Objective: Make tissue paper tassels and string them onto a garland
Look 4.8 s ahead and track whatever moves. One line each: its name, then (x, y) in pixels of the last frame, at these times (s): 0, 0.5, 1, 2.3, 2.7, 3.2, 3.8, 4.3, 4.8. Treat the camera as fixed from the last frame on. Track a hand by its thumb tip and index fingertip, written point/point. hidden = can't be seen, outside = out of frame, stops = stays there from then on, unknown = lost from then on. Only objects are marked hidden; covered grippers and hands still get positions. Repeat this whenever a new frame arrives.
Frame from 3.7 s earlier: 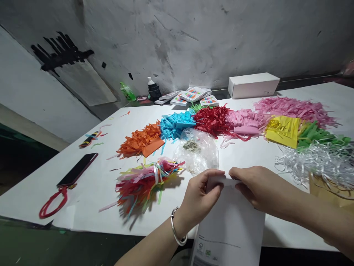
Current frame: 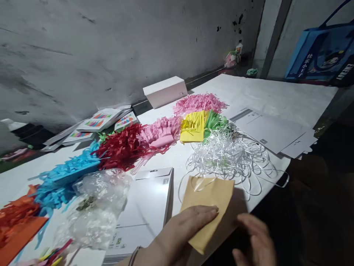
brown paper sheet: (206, 209) (187, 240) (184, 242) (172, 213) (176, 256) (188, 239) (189, 243) (191, 247) (191, 261)
left hand: (206, 245)/(217, 214) (171, 197)/(185, 190) (176, 220)/(189, 193) outside/(179, 201) (154, 233)/(170, 224) (151, 238)/(167, 206) (156, 231)/(169, 216) (160, 231)/(169, 216) (157, 230)/(163, 203)

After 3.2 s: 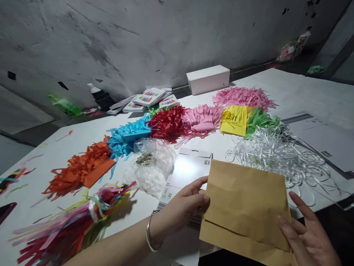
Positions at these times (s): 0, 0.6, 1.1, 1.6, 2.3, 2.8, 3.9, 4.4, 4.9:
brown paper sheet: (246, 211) (238, 218) (234, 221) (231, 230) (223, 237) (225, 253) (223, 257) (223, 255) (242, 205)
left hand: (213, 198)/(217, 180) (213, 195)/(217, 189) (215, 196)/(216, 189) (215, 194)/(211, 177) (214, 192)/(218, 184) (231, 221)/(241, 223) (241, 219)/(241, 229) (242, 216)/(240, 227) (247, 166)/(250, 165)
right hand: (280, 211)/(289, 194) (277, 219)/(282, 204) (281, 226)/(282, 207) (278, 237)/(273, 222) (262, 225)/(257, 202) (249, 231)/(250, 216) (255, 221)/(243, 213) (257, 225)/(245, 221) (295, 230)/(298, 230)

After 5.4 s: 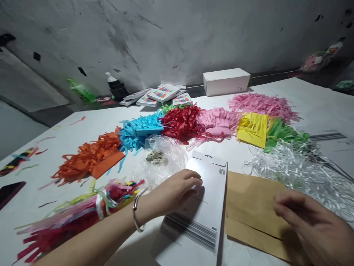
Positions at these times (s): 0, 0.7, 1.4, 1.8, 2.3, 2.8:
right hand: (272, 205)/(276, 200) (203, 159)/(208, 160) (209, 160)/(207, 156) (209, 157)/(209, 156) (207, 161)/(210, 156) (255, 184)/(254, 168)

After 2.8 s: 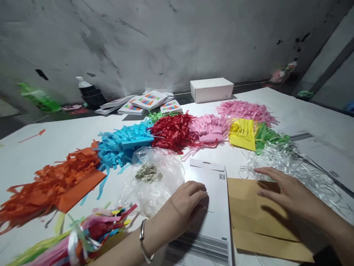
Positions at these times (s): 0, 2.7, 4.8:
brown paper sheet: (263, 219) (263, 219) (247, 185)
bunch of white ribbons: (288, 170) (284, 182) (325, 193)
left hand: (202, 204)/(211, 201) (257, 165)/(269, 149) (266, 169)/(255, 175)
right hand: (256, 188)/(252, 172) (264, 176)/(260, 166) (294, 224)/(286, 207)

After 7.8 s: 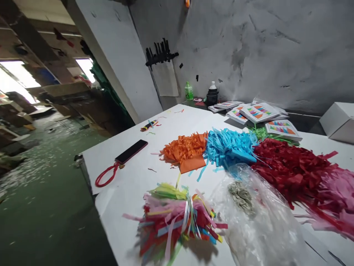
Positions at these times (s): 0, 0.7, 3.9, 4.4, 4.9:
white printed garland package: (326, 253) outside outside outside outside
multicolored tassel bundle: (177, 218) (177, 218) hidden hidden outside

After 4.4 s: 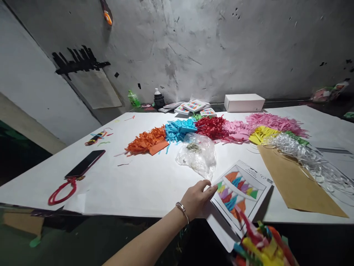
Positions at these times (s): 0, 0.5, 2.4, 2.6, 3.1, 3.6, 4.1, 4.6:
white printed garland package: (238, 198) (220, 183) (242, 243) (242, 238) (250, 216) (235, 195) (238, 193) (233, 184)
left hand: (210, 192)/(218, 188) (216, 206)/(227, 194) (208, 241)/(215, 220) (211, 253)/(220, 232) (208, 223)/(213, 204) (228, 236)/(231, 224) (219, 218)/(236, 209) (231, 220)/(236, 208)

